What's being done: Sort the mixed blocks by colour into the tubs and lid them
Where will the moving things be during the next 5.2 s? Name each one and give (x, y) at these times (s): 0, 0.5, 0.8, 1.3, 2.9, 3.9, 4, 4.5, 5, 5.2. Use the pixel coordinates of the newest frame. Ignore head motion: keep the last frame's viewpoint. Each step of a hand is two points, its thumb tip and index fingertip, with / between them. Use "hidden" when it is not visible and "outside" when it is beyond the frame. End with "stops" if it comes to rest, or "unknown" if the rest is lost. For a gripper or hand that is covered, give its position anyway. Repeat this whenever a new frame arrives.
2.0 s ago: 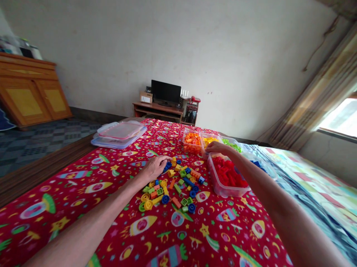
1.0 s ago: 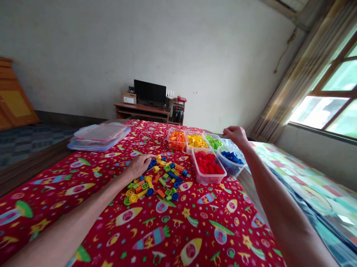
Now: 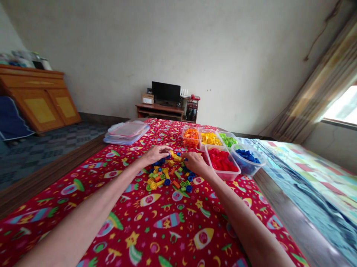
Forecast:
small handful of blue blocks: (161, 161) (160, 156) (163, 154) (180, 156) hidden hidden hidden hidden hidden hidden
left hand: (170, 155)/(172, 151) (165, 160)/(167, 158) (168, 158)/(170, 155) (182, 158)/(187, 144) (156, 152)/(160, 152) (156, 153)/(161, 153) (157, 153)/(161, 153) (157, 161)/(160, 158) (168, 165)/(172, 161) (174, 165)/(178, 159)
right hand: (187, 162)/(182, 159) (183, 159)/(185, 159) (180, 154)/(181, 157) (176, 148)/(175, 152) (253, 141)/(250, 142) unknown

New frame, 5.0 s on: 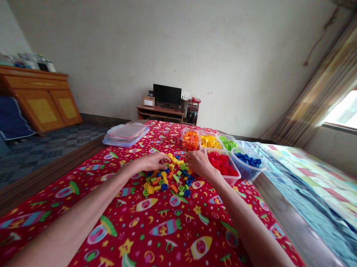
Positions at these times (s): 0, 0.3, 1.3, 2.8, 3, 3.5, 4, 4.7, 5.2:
handful of yellow blocks: (173, 159) (171, 163) (169, 156) (178, 155) (182, 158) (182, 157) (216, 133) hidden hidden
left hand: (167, 168)/(171, 164) (173, 168)/(177, 162) (166, 155)/(171, 151) (178, 157)/(182, 153) (176, 149)/(178, 147) (180, 150)/(182, 147) (162, 153)/(165, 152) (172, 163)/(177, 164) (168, 155)/(169, 154)
right hand: (190, 159)/(188, 163) (181, 166)/(177, 161) (179, 165)/(175, 164) (179, 152)/(181, 154) (178, 154)/(181, 153) (175, 158)/(175, 154) (211, 136)/(212, 134) (191, 147)/(187, 147) (197, 169)/(192, 170)

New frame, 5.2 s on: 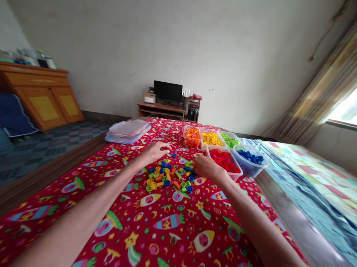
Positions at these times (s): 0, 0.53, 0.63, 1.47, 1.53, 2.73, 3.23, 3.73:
small handful of yellow blocks: hidden hidden hidden (179, 159) (179, 161) (201, 145) hidden hidden
left hand: (170, 152)/(171, 151) (171, 159)/(173, 159) (167, 166)/(170, 168) (179, 156)/(179, 157) (180, 155)/(181, 156) (158, 154)/(162, 155) stops
right hand: (198, 166)/(194, 166) (194, 165)/(193, 171) (192, 170)/(192, 176) (178, 157)/(180, 164) (178, 157)/(177, 163) (199, 136)/(200, 142) (212, 121)/(213, 127) (169, 159)/(167, 164)

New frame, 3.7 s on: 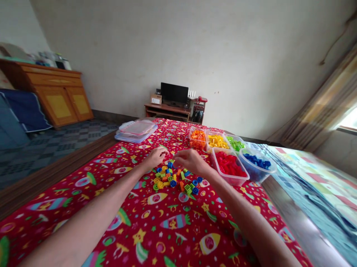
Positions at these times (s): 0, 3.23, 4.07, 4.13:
left hand: (165, 154)/(169, 155) (180, 158)/(181, 154) (175, 170)/(176, 170) (177, 167)/(177, 168)

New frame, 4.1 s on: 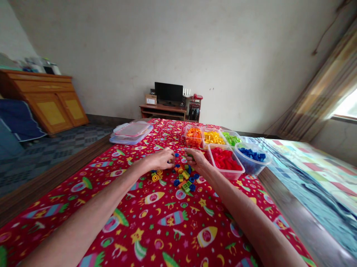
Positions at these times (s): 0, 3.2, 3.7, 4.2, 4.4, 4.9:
left hand: (173, 166)/(173, 167) (161, 154)/(164, 155) (160, 154)/(163, 156) (161, 154)/(164, 156) (161, 154)/(164, 156) (160, 166)/(163, 166)
right hand: (184, 150)/(188, 152) (227, 135)/(224, 135) unknown

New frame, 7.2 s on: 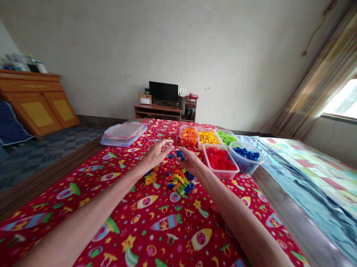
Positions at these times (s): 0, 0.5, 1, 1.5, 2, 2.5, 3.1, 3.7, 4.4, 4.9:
handful of blue blocks: (180, 154) (183, 155) (182, 158) (231, 133) hidden hidden hidden hidden hidden hidden
small pile of mixed blocks: (180, 182) (180, 182) (180, 182) (180, 182) (180, 182) (180, 182) (180, 171) (178, 167) (175, 169) (175, 169)
orange block: (193, 164) (193, 164) (193, 164) (193, 164) (193, 164) (193, 164) hidden hidden (189, 143) hidden
left hand: (173, 148)/(173, 143) (169, 162)/(172, 161) (178, 155)/(179, 144) (170, 149)/(171, 144) (168, 151)/(171, 150) unknown
right hand: (178, 148)/(179, 150) (183, 149)/(181, 151) (174, 150)/(175, 152) (225, 134)/(225, 134) (245, 132)/(240, 132) (202, 139)/(199, 144) (196, 142)/(192, 146) (194, 159)/(188, 159) (192, 144)/(191, 143) (194, 132)/(192, 134)

